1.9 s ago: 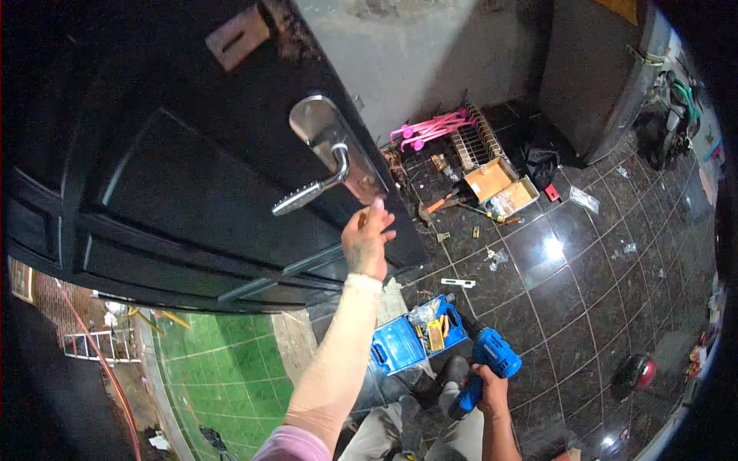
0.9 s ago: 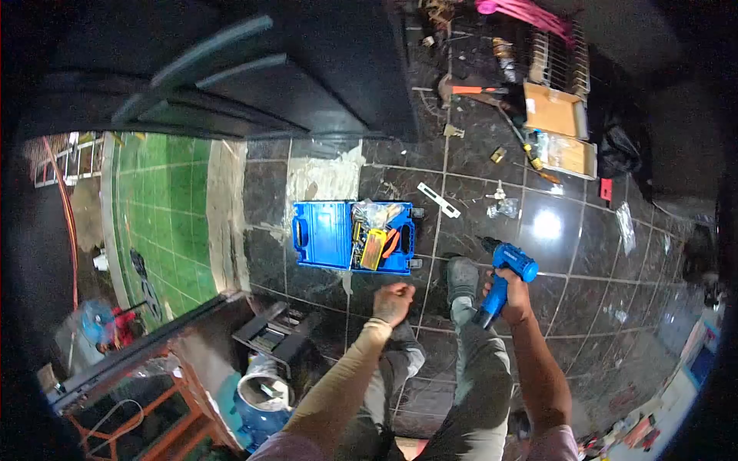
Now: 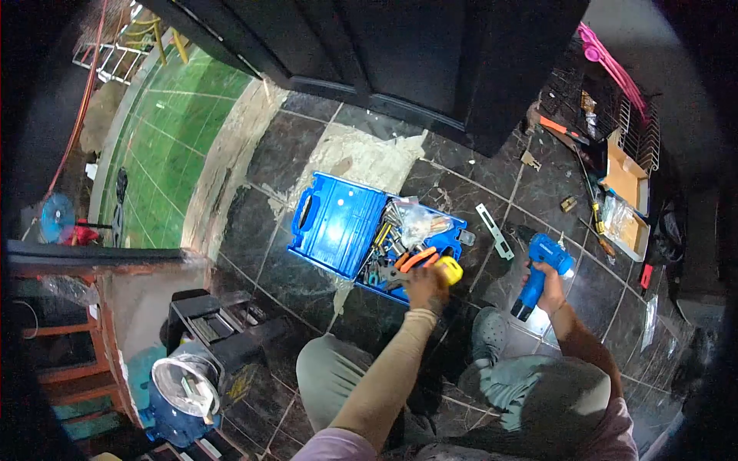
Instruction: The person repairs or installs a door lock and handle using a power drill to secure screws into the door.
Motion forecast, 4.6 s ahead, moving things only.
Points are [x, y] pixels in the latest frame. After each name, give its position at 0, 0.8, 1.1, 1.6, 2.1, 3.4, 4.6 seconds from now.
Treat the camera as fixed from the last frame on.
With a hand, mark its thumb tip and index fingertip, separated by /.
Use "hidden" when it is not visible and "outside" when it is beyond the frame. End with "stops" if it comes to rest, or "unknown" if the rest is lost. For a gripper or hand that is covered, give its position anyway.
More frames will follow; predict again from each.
blue cordless drill: [547, 257] [545, 262] [544, 263] [545, 263] [585, 287] [629, 219] hidden
yellow drill bit case: [447, 271] [452, 287] [452, 287] [452, 287] [452, 287] hidden hidden
left hand: [440, 278]/[435, 266] [425, 264]/[405, 250] [431, 273]/[414, 259] [421, 270]/[393, 256] [401, 258]/[372, 252] [527, 219]/[522, 218] unknown
right hand: [537, 266]/[532, 259] [535, 274]/[532, 266] [533, 272]/[531, 264] [534, 271]/[534, 264] [575, 293]/[574, 286] [625, 222]/[624, 218] unknown

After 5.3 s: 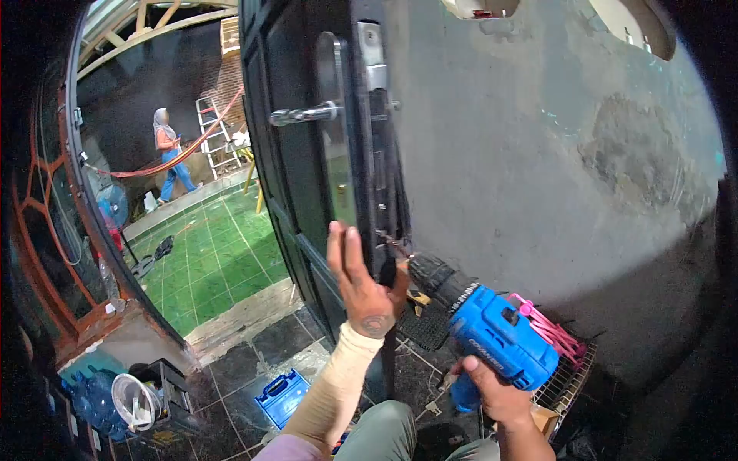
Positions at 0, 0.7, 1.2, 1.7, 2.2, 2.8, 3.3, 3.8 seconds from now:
blue cordless drill: [496, 334] [474, 344] [478, 346] [452, 344] [473, 336] [496, 337] [501, 353] [505, 356]
black panelled door: [311, 184] [304, 168] [306, 169] [278, 224] stops
left hand: [415, 265]/[347, 230] [401, 276]/[342, 237] [391, 275]/[338, 236] [363, 329]/[359, 297] [355, 250]/[381, 228] [352, 254]/[359, 227] stops
right hand: [459, 364]/[466, 345] [437, 377]/[460, 328] [439, 381]/[467, 319] [426, 384]/[462, 305] [434, 384]/[462, 314] [455, 368]/[460, 352] [450, 391]/[464, 361] [455, 395]/[467, 369]

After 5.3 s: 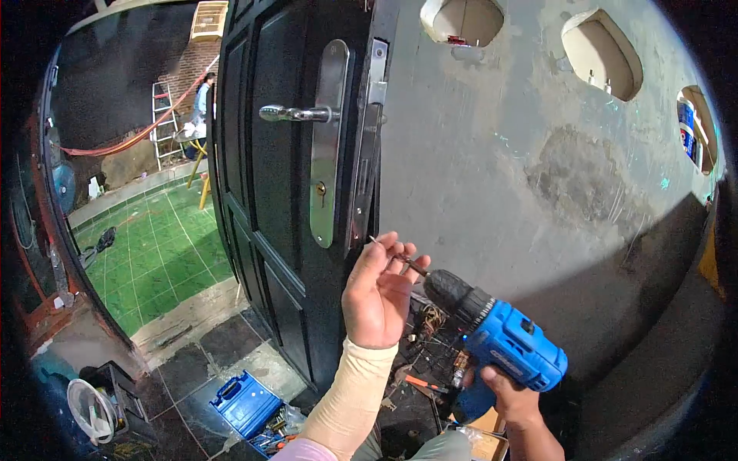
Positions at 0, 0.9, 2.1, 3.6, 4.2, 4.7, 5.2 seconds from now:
blue cordless drill: [510, 343] [547, 145] [568, 181] [521, 398] outside [180, 339] [207, 328]
small metal screw: [374, 240] [384, 184] hidden hidden hidden [298, 226] [325, 240]
left hand: [375, 248]/[392, 239] [393, 192]/[398, 161] [406, 286]/[417, 278] [443, 284]/[444, 284] [270, 251]/[280, 266] [292, 235]/[301, 250] [311, 232]/[320, 250]
right hand: [478, 372]/[480, 354] [530, 160]/[510, 155] [554, 208]/[538, 190] [513, 406]/[504, 389] [155, 445]/[204, 448] [163, 319]/[225, 333] [197, 312]/[242, 337]

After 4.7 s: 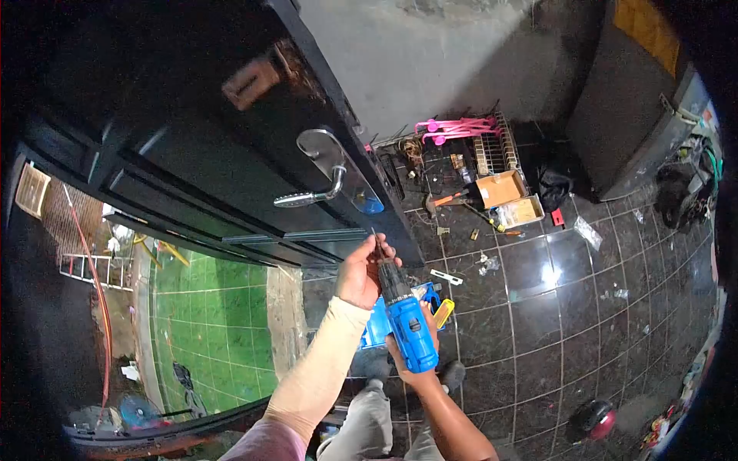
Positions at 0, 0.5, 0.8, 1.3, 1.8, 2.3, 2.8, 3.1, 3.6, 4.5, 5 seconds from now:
blue cordless drill: [409, 328] [376, 314] [376, 313] [377, 302] [379, 273] [379, 257] [373, 257] [373, 259] [373, 262] [379, 268] [375, 274]
black panelled door: [208, 161] [208, 161] [208, 161] [208, 161] [280, 192] [281, 194] [283, 189] [283, 189] [281, 191] [285, 200] [289, 201]
small metal screw: [374, 233] [372, 214] [375, 213] [375, 213] [374, 190] [373, 187] [375, 191] [376, 192] stops
left hand: [370, 237]/[381, 238] [364, 220]/[377, 222] [368, 217]/[381, 219] [367, 220]/[377, 219] [364, 154]/[371, 129] [357, 142]/[357, 111] [356, 153]/[369, 114] [356, 152]/[358, 115] [359, 152]/[357, 121] [359, 155]/[356, 126] [359, 159]/[357, 130]
right hand: [386, 337]/[423, 304] [357, 317]/[395, 296] [357, 312]/[396, 292] [357, 302]/[398, 283] [356, 279]/[380, 272] [352, 264]/[380, 270] [359, 266]/[383, 264] [370, 271]/[383, 264] [368, 271]/[382, 266] [367, 278]/[383, 272] [364, 277]/[379, 271]

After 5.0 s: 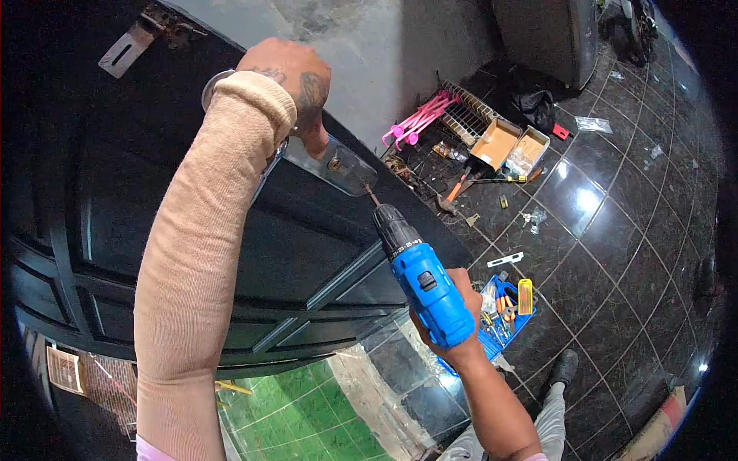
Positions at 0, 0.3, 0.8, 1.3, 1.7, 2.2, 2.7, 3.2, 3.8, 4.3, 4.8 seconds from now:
blue cordless drill: [428, 287] [430, 287] [431, 288] [434, 287] [431, 291] [433, 291] [436, 279] [426, 267] [406, 229] [398, 222] [409, 209]
black panelled door: [259, 254] [262, 249] [266, 251] [256, 257] [258, 259] [259, 255] [183, 198] stops
small metal screw: [368, 188] [368, 187] [368, 188] [366, 189] [364, 186] [363, 186] [359, 181] [356, 177] [345, 155] [340, 153] [337, 150]
left hand: [310, 144]/[285, 110] [309, 148]/[284, 114] [311, 144]/[287, 112] [311, 144]/[282, 111] [311, 149]/[284, 113] [311, 147]/[286, 113] [349, 150]/[345, 128] [348, 183]/[364, 179] [340, 158]/[350, 153] [337, 158]/[348, 152] [334, 154]/[346, 148]
right hand: [416, 300]/[431, 280] [418, 299]/[433, 279] [411, 301]/[436, 265] [411, 303]/[435, 264] [408, 310]/[437, 264] [416, 305]/[441, 260] [417, 299]/[443, 250] [410, 287]/[434, 234] [396, 250]/[414, 197] [388, 245]/[405, 191] [387, 231]/[408, 188]

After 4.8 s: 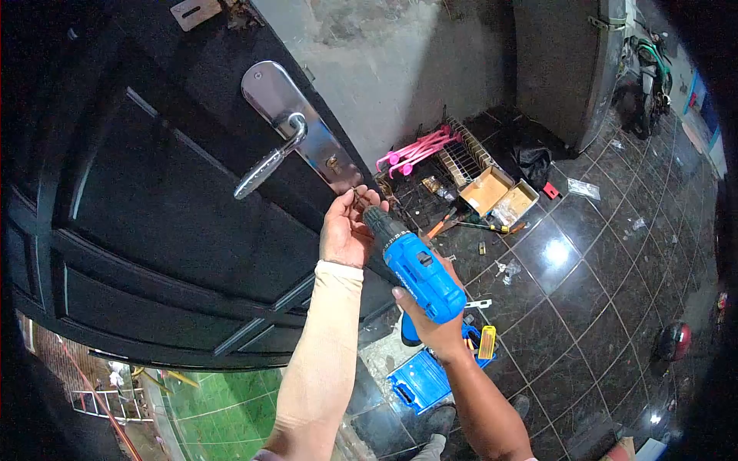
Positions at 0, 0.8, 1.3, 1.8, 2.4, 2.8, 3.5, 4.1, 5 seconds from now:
blue cordless drill: [420, 273] [426, 284] [412, 285] [410, 278] [407, 259] [393, 248] [419, 259] [394, 292] [423, 285]
black panelled door: [194, 217] [194, 217] [194, 217] [194, 217] [194, 217] [163, 189] [163, 181] [164, 185] [160, 192]
small metal screw: [355, 191] [357, 195] [358, 194] [356, 191] [351, 181] [341, 173] [352, 178] [361, 192] [374, 194]
left hand: [348, 191]/[362, 188] [350, 197]/[365, 194] [351, 194]/[364, 191] [350, 194]/[368, 186] [349, 122]/[364, 88] [322, 151]/[320, 116] [327, 163]/[322, 128] [334, 166]/[330, 134] [347, 189]/[339, 141]
right hand: [394, 291]/[422, 251] [395, 301]/[416, 275] [382, 302]/[415, 266] [384, 295]/[420, 253] [383, 279]/[415, 235] [366, 265]/[399, 226] [410, 261]/[391, 256] [385, 310]/[408, 268] [392, 302]/[409, 283]

